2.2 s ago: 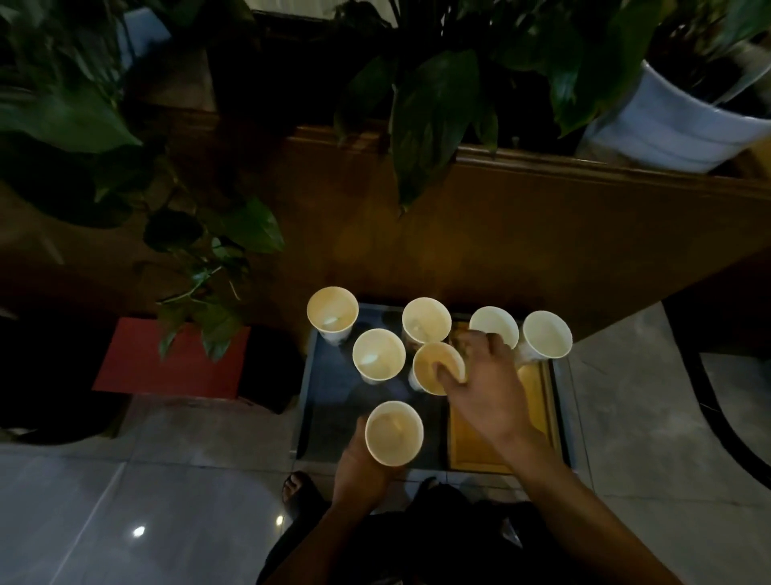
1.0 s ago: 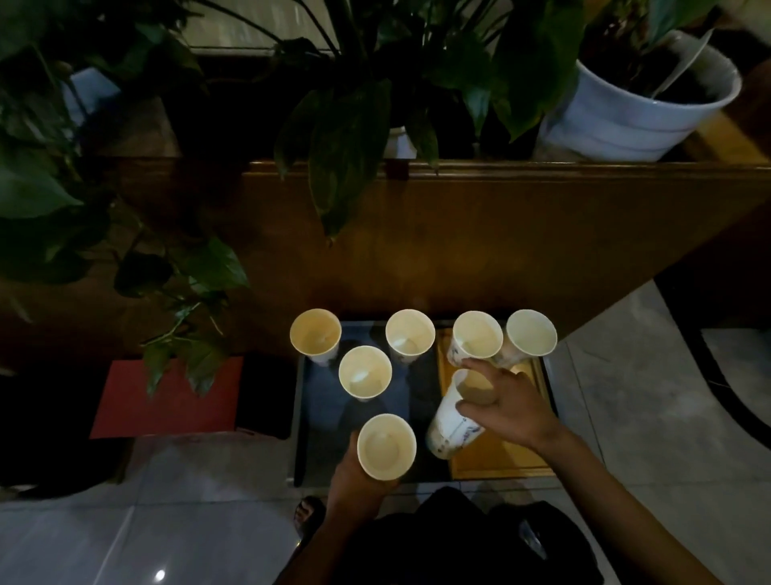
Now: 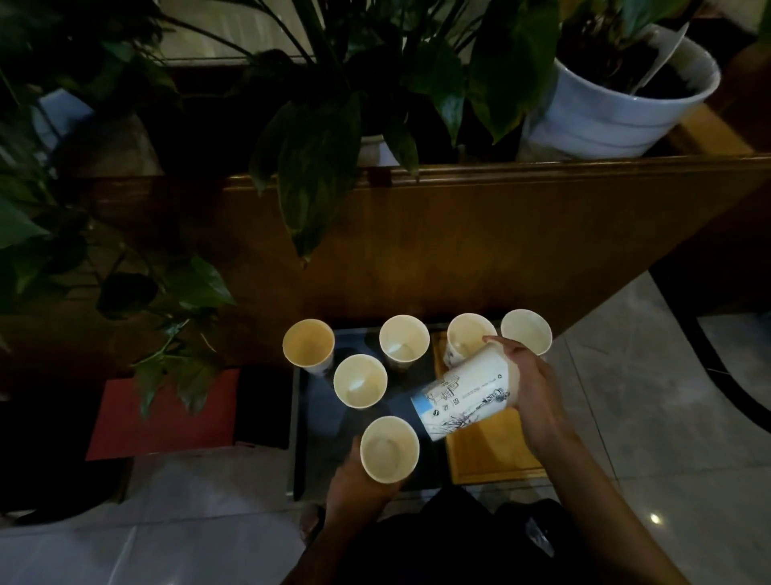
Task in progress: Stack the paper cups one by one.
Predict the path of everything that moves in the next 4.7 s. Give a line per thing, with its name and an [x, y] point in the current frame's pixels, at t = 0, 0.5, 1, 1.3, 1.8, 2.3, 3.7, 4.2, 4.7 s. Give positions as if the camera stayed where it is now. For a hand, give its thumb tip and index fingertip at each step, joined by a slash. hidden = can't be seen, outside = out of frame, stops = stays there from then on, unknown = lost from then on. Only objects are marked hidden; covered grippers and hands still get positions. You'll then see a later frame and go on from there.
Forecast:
white printed paper cup: [389, 450] [392, 445] [416, 459] [417, 467] [411, 463] [412, 460] [400, 416] hidden hidden
white printed paper cup: [465, 393] [457, 408] [466, 420] [454, 429] [436, 433] [424, 431] hidden hidden hidden
left hand: [414, 477]/[381, 435] [418, 469]/[381, 433] [432, 480]/[408, 424] [437, 485]/[409, 424] [435, 483]/[405, 419] [434, 473]/[403, 427] unknown
right hand: [505, 347]/[484, 339] [488, 360]/[470, 363] [498, 379]/[488, 364] [471, 395]/[465, 372] [437, 408]/[435, 384] [422, 421]/[420, 396] [396, 398]/[408, 393] [410, 397]/[423, 397] [413, 393]/[424, 402]

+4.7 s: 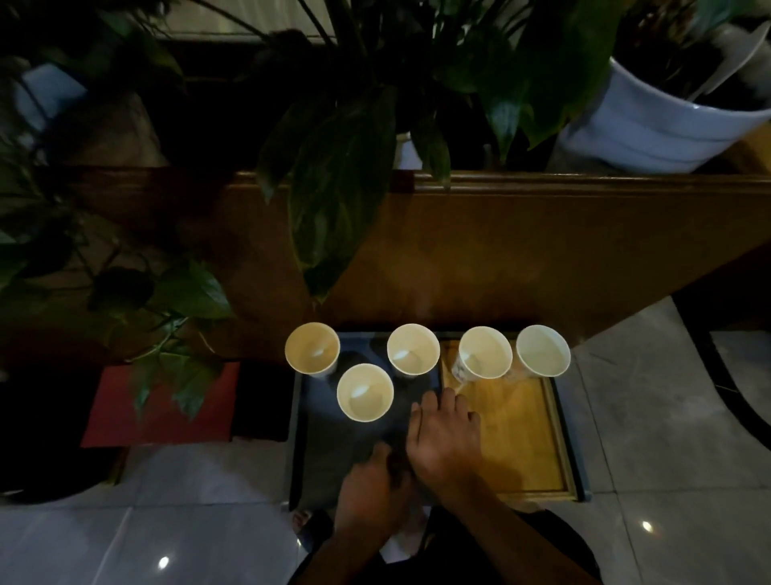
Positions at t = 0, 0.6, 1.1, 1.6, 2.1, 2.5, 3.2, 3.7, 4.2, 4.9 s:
white printed paper cup: [365, 393] [365, 393] [365, 407] [335, 442] [357, 449] [369, 448] [435, 411] [455, 414] [493, 412] [469, 419]
white printed paper cup: [313, 350] [313, 350] [313, 350] [313, 350] [313, 350] [313, 350] [313, 350] [313, 349] [314, 396] [353, 456]
left hand: [411, 467]/[398, 459] [393, 423]/[377, 360] [364, 415]/[337, 369] [339, 445]/[322, 389] [381, 487]/[334, 389] [382, 500]/[347, 428] [336, 392]/[293, 358] [336, 374]/[292, 345] [332, 420]/[296, 364] [377, 511]/[351, 394]
right hand: [419, 409]/[431, 417] [418, 407]/[428, 418] [411, 405]/[426, 403] [426, 390]/[426, 383] [381, 425]/[366, 426] [392, 389]/[388, 387] [457, 384]/[468, 349] [516, 399]/[506, 356] [576, 386]/[549, 369] [550, 388]/[521, 345]

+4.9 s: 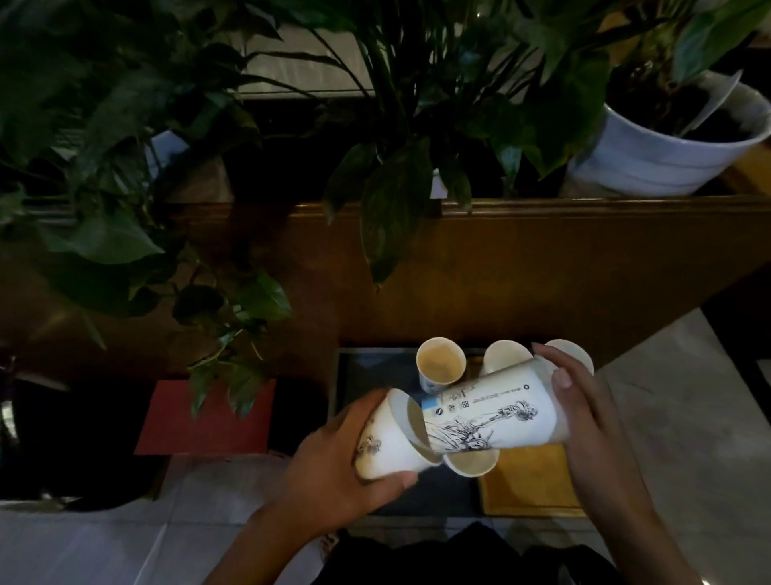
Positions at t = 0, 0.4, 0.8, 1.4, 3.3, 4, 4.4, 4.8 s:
white printed paper cup: [494, 409] [486, 434] [470, 445] [441, 430] hidden hidden hidden hidden
white printed paper cup: [393, 437] [412, 451] [417, 457] [414, 462] [448, 477] [397, 480] [390, 484] [384, 473]
white printed paper cup: [440, 364] [440, 364] [440, 364] [440, 364] [440, 364] [440, 364] [425, 364] [413, 379]
left hand: [414, 487]/[389, 387] [438, 511]/[411, 401] [448, 519]/[423, 408] [451, 512]/[425, 409] [474, 518]/[427, 436] [437, 514]/[380, 438] [430, 515]/[369, 438] [422, 506]/[368, 441]
right hand: [564, 377]/[539, 344] [518, 403]/[497, 371] [477, 420]/[458, 384] [424, 439]/[419, 395] [428, 422]/[408, 437] [418, 372]/[431, 345] [421, 387]/[419, 347] [409, 373]/[409, 334]

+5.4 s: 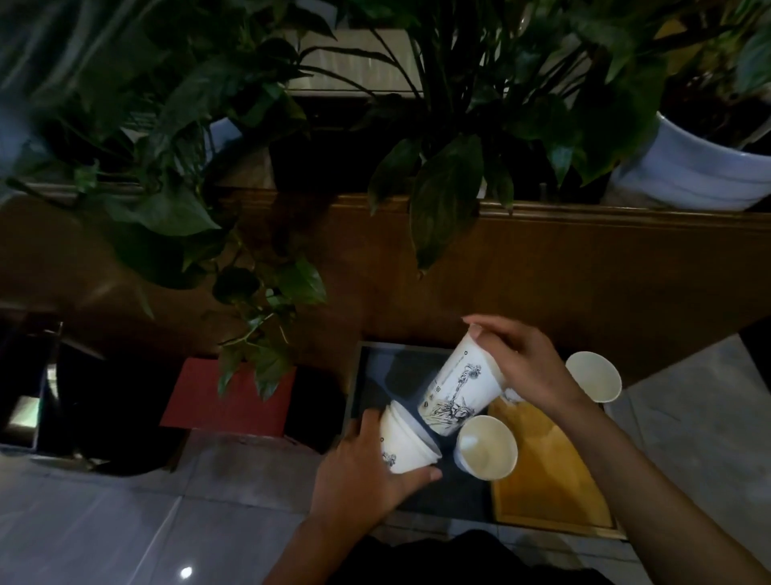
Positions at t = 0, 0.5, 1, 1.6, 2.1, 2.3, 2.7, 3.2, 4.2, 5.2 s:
white printed paper cup: [406, 441] [413, 447] [413, 458] [405, 450] [410, 441] [410, 437] [406, 440] [385, 467] hidden hidden
white printed paper cup: [464, 386] [457, 407] [438, 428] [409, 417] hidden hidden hidden hidden hidden hidden
left hand: [445, 479]/[390, 411] [443, 483]/[405, 401] [445, 490]/[408, 415] [441, 482]/[406, 415] [446, 470]/[406, 403] [443, 465]/[403, 393] [443, 462]/[392, 396] [397, 455]/[399, 435] [415, 463]/[369, 393] [425, 457]/[394, 413]
right hand: [474, 333]/[462, 322] [469, 359]/[451, 352] [435, 388]/[417, 376] [401, 412]/[388, 394] [390, 383]/[383, 391] [380, 373]/[382, 394] [370, 375]/[394, 409] [361, 408]/[382, 419] [375, 409]/[389, 422] [404, 381]/[389, 394]

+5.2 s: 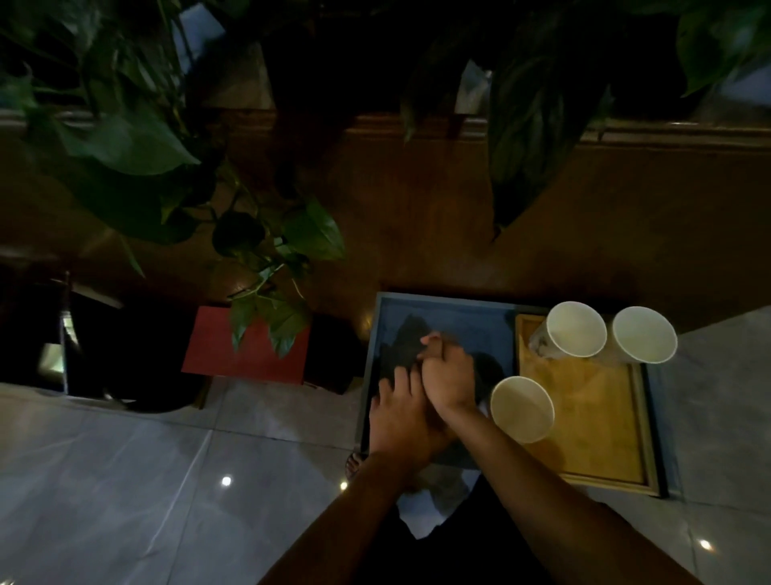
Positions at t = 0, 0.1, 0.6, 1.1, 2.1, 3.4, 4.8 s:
white printed paper cup: hidden hidden hidden hidden [417, 418] [526, 455] [582, 318]
left hand: [454, 417]/[419, 370] [447, 418]/[417, 373] [445, 441]/[410, 371] [439, 416]/[424, 385] [438, 460]/[407, 378] [511, 492]/[502, 436] [541, 438]/[509, 369]
right hand: [431, 338]/[414, 351] [413, 359]/[406, 366] [402, 373]/[417, 373] [401, 371]/[414, 374] [417, 373]/[407, 371] [553, 421]/[529, 398] [601, 334]/[603, 273]

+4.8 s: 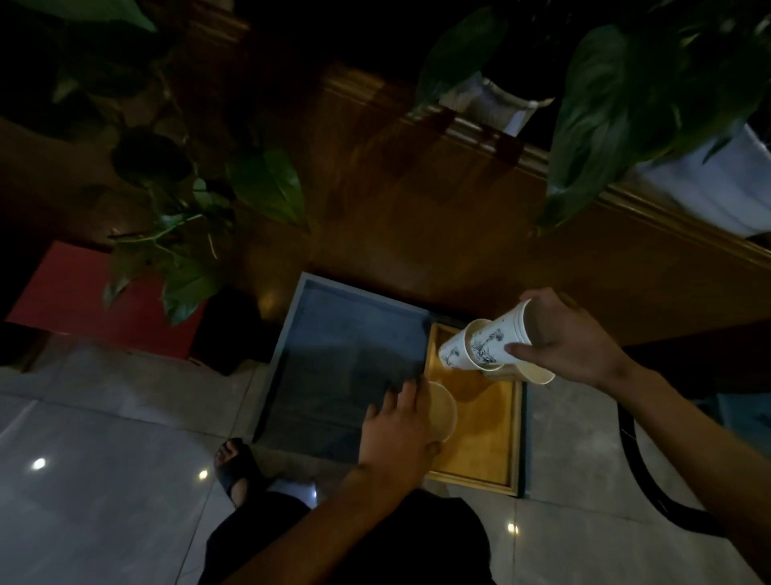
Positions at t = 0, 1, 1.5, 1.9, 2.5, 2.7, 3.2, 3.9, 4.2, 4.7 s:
white printed paper cup: [438, 413] [438, 413] [438, 413] [438, 413] [438, 413] [438, 413] [438, 413] [434, 418] [444, 427] [450, 450]
white printed paper cup: [502, 338] [469, 346] [468, 346] [471, 345] [471, 349] [485, 351] [522, 358] stops
left hand: [439, 443]/[423, 374] [442, 444]/[420, 375] [441, 444]/[418, 376] [439, 445]/[420, 377] [441, 445]/[421, 378] [441, 445]/[420, 378] [446, 447]/[424, 379] [441, 449]/[431, 384] [439, 475]/[418, 376] [436, 491]/[430, 411]
right hand: [510, 354]/[521, 301] [469, 374]/[472, 321] [479, 380]/[457, 316] [460, 353]/[471, 310] [474, 311]/[478, 320] [474, 311]/[478, 317] [473, 299]/[484, 300] [435, 417]/[441, 412] [465, 441]/[458, 446] [470, 402]/[458, 399]

